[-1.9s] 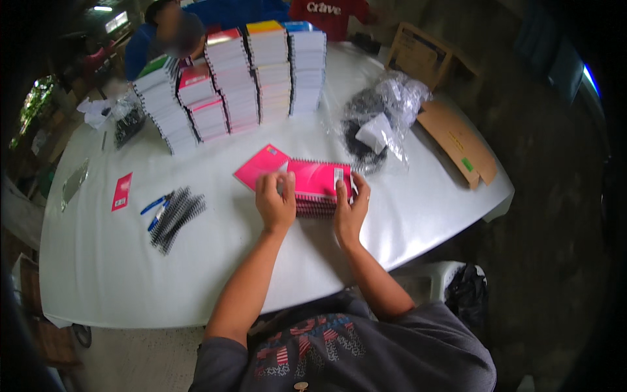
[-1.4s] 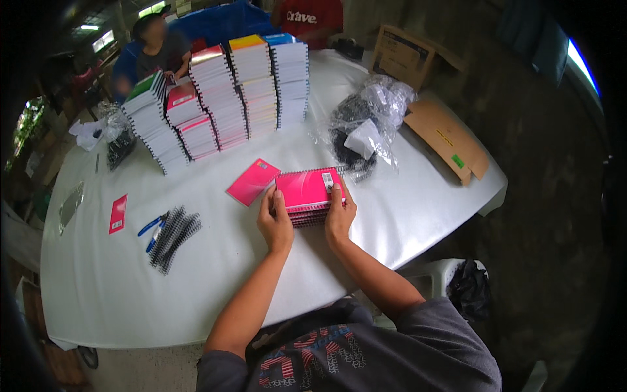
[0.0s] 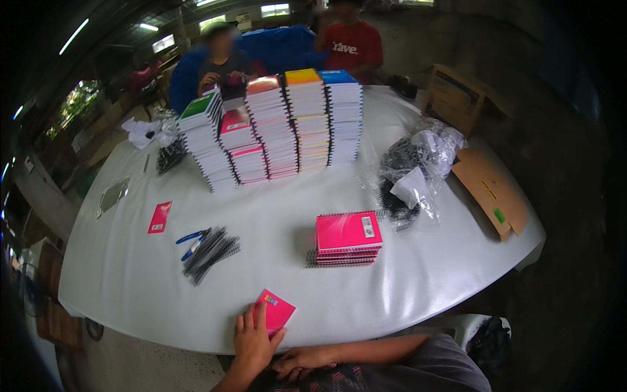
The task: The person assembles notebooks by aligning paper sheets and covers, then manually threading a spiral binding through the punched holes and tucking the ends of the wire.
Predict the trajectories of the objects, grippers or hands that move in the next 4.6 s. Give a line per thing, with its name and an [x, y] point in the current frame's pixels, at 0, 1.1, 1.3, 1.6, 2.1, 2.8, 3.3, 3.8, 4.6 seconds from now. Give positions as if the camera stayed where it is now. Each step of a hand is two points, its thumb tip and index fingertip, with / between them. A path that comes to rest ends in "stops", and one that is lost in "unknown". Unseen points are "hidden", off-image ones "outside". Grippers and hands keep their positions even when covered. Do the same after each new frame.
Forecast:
pink notebook: [274, 312] [265, 289] [265, 290] [264, 298] [270, 288] [269, 288] [272, 289] [267, 289] [270, 283]
black spiral binding coil: hidden hidden hidden hidden hidden [166, 261] [256, 316] [251, 313] [232, 287]
left hand: [284, 331]/[262, 303] [252, 301]/[247, 293] [250, 305]/[243, 293] [207, 283]/[203, 272] [196, 270]/[190, 267] [159, 255]/[166, 245] [263, 325]/[240, 292] [255, 320]/[239, 291] [225, 287]/[229, 299]
right hand: [279, 369]/[274, 372] [279, 289]/[279, 285] [275, 292]/[271, 284] [278, 298]/[264, 290] [282, 289]/[267, 279] [280, 290]/[266, 281] [282, 291]/[267, 281] [279, 293]/[262, 282] [279, 285]/[271, 275]

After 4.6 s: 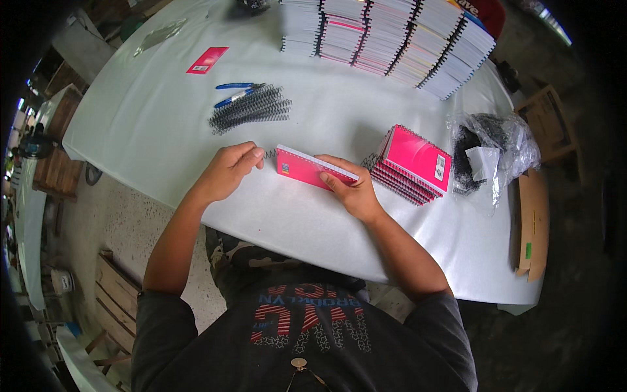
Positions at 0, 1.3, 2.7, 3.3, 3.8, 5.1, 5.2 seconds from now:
pink notebook: [313, 169] [296, 180] [309, 187] [315, 172] [342, 187] [321, 209] [322, 211]
black spiral binding coil: [265, 155] [261, 158] [287, 165] [308, 163] [342, 161] [323, 181] [324, 183]
left hand: [259, 151]/[255, 167] [277, 163]/[277, 142] [309, 236]/[298, 185] [316, 251]/[323, 200] [313, 231]/[314, 189] [299, 180]/[307, 172] [300, 183]/[307, 175]
right hand: [321, 176]/[316, 161] [315, 195]/[300, 170] [321, 202]/[317, 169] [322, 194]/[323, 161] [297, 241]/[340, 166] [322, 189]/[323, 182] [322, 193]/[323, 187]

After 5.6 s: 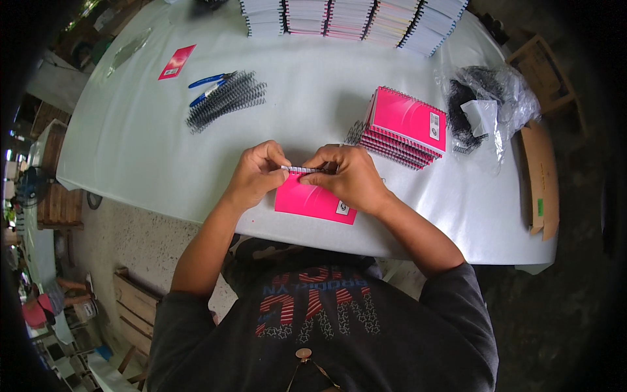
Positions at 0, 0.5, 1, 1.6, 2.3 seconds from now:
pink notebook: [315, 196] [402, 97] [412, 71] [403, 118] [391, 125]
stack of pink spiral notebooks: [406, 126] [406, 126] [406, 126] [399, 139] [393, 140]
black spiral binding coil: [312, 171] [421, 72] [412, 96] [395, 139] [387, 146]
left hand: [284, 173]/[283, 167] [365, 91]/[353, 63] [382, 69]/[376, 59] [371, 113]/[363, 109] [342, 116]/[348, 108]
right hand: [311, 179]/[312, 171] [441, 106]/[435, 98] [457, 95]/[461, 86] [433, 133]/[444, 125] [422, 137]/[430, 128]

